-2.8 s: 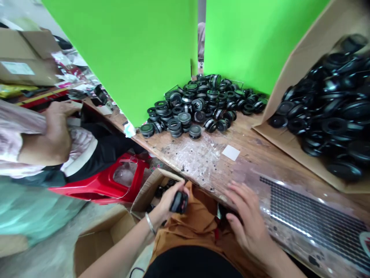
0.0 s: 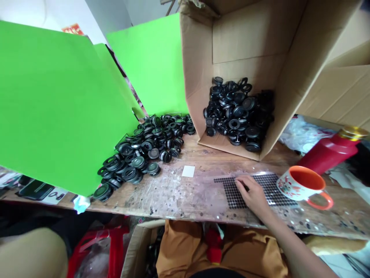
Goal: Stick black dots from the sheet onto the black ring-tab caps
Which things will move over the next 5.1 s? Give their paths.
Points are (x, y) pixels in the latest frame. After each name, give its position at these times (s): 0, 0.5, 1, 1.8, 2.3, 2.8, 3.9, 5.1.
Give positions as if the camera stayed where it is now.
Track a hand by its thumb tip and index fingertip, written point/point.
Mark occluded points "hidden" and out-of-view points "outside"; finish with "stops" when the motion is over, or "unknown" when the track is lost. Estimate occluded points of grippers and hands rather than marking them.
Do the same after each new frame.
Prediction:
black ring-tab cap: hidden (212, 124) (204, 131) (189, 200) (186, 210) (193, 218) (195, 210) (196, 210)
right hand: (237, 181)/(234, 181) (213, 129)/(217, 122) (209, 133)/(208, 127) (221, 181)/(220, 184) (218, 181)/(218, 185) (200, 204)/(202, 208) (221, 180)/(220, 183) (206, 207)/(203, 209)

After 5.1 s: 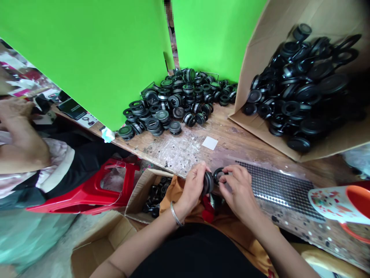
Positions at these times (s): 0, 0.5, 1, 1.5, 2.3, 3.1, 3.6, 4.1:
black ring-tab cap: (213, 181) (210, 179) (214, 184) (208, 177) stops
right hand: (223, 182)/(220, 182) (231, 184)/(221, 176) (225, 177)/(223, 176) (240, 161)/(238, 163) (222, 181)/(221, 184) (231, 175)/(228, 171) (241, 162)/(238, 164) (232, 167)/(232, 170)

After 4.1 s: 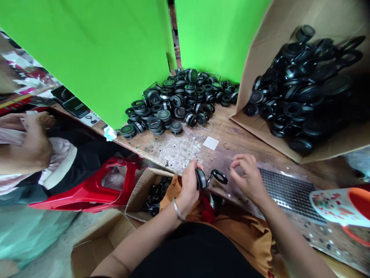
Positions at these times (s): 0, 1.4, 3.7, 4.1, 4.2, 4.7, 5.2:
black ring-tab cap: hidden hidden (275, 127) (265, 132) (252, 141) (211, 165) (207, 173)
left hand: (197, 160)/(202, 171) (198, 159)/(202, 172) (139, 165)/(138, 166) (145, 151)/(143, 151) (165, 152)/(164, 152) (209, 161)/(207, 160) (196, 153)/(203, 168)
right hand: (233, 167)/(232, 169) (222, 168)/(213, 169) (271, 125)/(274, 125) (266, 129)/(265, 133) (257, 138)/(263, 140) (231, 173)/(228, 172) (249, 170)/(246, 174)

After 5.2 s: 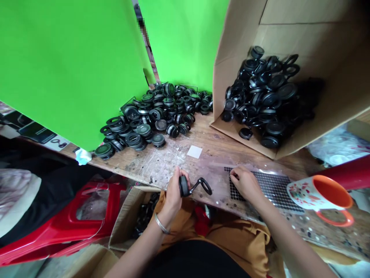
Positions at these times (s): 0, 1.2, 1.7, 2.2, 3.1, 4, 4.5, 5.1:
black ring-tab cap: (191, 186) (196, 192) (191, 186) (196, 188) (195, 190) (199, 187) (199, 188) (199, 190)
left hand: (178, 167)/(188, 181) (184, 171)/(193, 186) (179, 168)/(188, 180) (182, 170)/(189, 182) (184, 173)/(190, 184) unknown
right hand: (233, 175)/(231, 179) (201, 195)/(200, 199) (200, 207)/(189, 198) (229, 170)/(228, 173) (208, 184)/(206, 187) (210, 186)/(206, 187) (228, 169)/(226, 171) (211, 178)/(212, 180)

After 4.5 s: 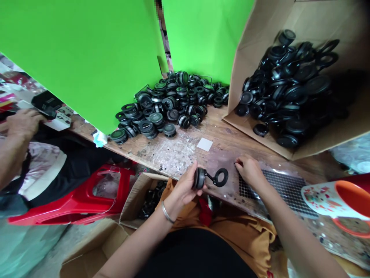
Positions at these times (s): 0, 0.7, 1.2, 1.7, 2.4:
right hand: (239, 163)/(236, 166) (222, 170)/(222, 172) (213, 180)/(208, 176) (215, 186)/(210, 182) (235, 166)/(231, 169)

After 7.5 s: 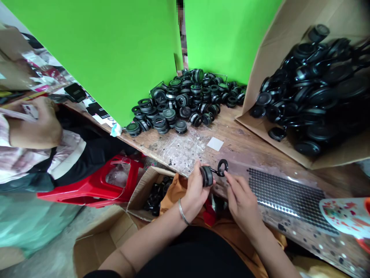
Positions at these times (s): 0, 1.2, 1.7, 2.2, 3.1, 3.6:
black ring-tab cap: (212, 173) (202, 196) (145, 202) hidden hidden hidden
black ring-tab cap: (277, 134) (277, 134) (276, 133) (256, 144) (216, 171) (213, 171)
left hand: (199, 160)/(207, 166) (202, 165)/(217, 177) (148, 189)/(146, 198) (144, 168)/(149, 174) (196, 154)/(206, 166) (197, 154)/(204, 165)
right hand: (229, 187)/(222, 172) (210, 175)/(202, 165) (267, 138)/(275, 130) (260, 142)/(253, 146) (254, 170)/(251, 173) (249, 169)/(247, 172)

